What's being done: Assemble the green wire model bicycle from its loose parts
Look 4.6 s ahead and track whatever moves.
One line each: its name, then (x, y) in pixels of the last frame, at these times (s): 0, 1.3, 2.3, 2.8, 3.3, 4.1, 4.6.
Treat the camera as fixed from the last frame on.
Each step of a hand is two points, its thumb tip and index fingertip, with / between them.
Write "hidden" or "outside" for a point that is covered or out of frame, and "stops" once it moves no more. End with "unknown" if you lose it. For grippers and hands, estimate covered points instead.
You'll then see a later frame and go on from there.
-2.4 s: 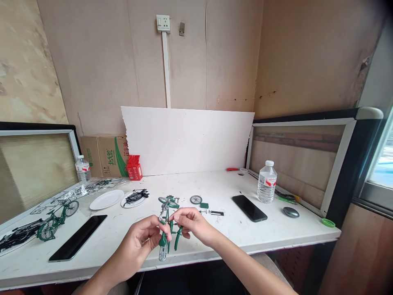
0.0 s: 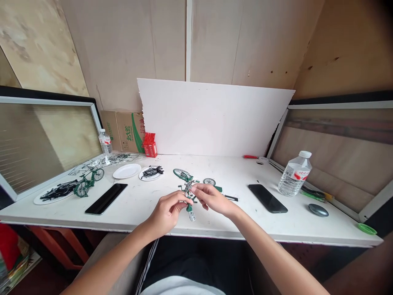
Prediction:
partly assembled green model bicycle: (187, 191) (177, 193) (179, 196) stops
left hand: (185, 202)/(192, 205) (178, 190)/(175, 186) (180, 192)/(177, 186) (179, 192)/(177, 187) (180, 193)/(178, 188) (182, 195)/(179, 189) (183, 197)/(180, 191)
right hand: (193, 189)/(192, 199) (184, 199)/(182, 197) (186, 196)/(183, 196) (185, 196)/(183, 199) (186, 196)/(182, 195) (188, 196)/(181, 200) (188, 196)/(183, 199)

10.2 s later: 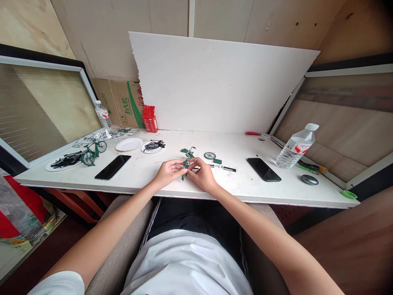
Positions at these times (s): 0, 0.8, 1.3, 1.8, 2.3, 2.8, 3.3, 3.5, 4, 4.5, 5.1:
left hand: (188, 171)/(185, 163) (187, 171)/(184, 166) (187, 170)/(184, 166) (189, 174)/(186, 165) (189, 173)/(185, 164) (188, 173)/(185, 165) (185, 169)/(183, 165) (185, 168)/(182, 165) (183, 167)/(180, 164) (180, 164)/(176, 162) (180, 164)/(177, 162)
right hand: (187, 170)/(187, 163) (188, 169)/(187, 164) (188, 168)/(187, 165) (188, 167)/(188, 164) (188, 166)/(188, 164) (187, 166)/(186, 166) (187, 168)/(183, 166) (187, 168)/(183, 167) (193, 167)/(189, 165) (196, 166)/(194, 167) (192, 165)/(187, 163)

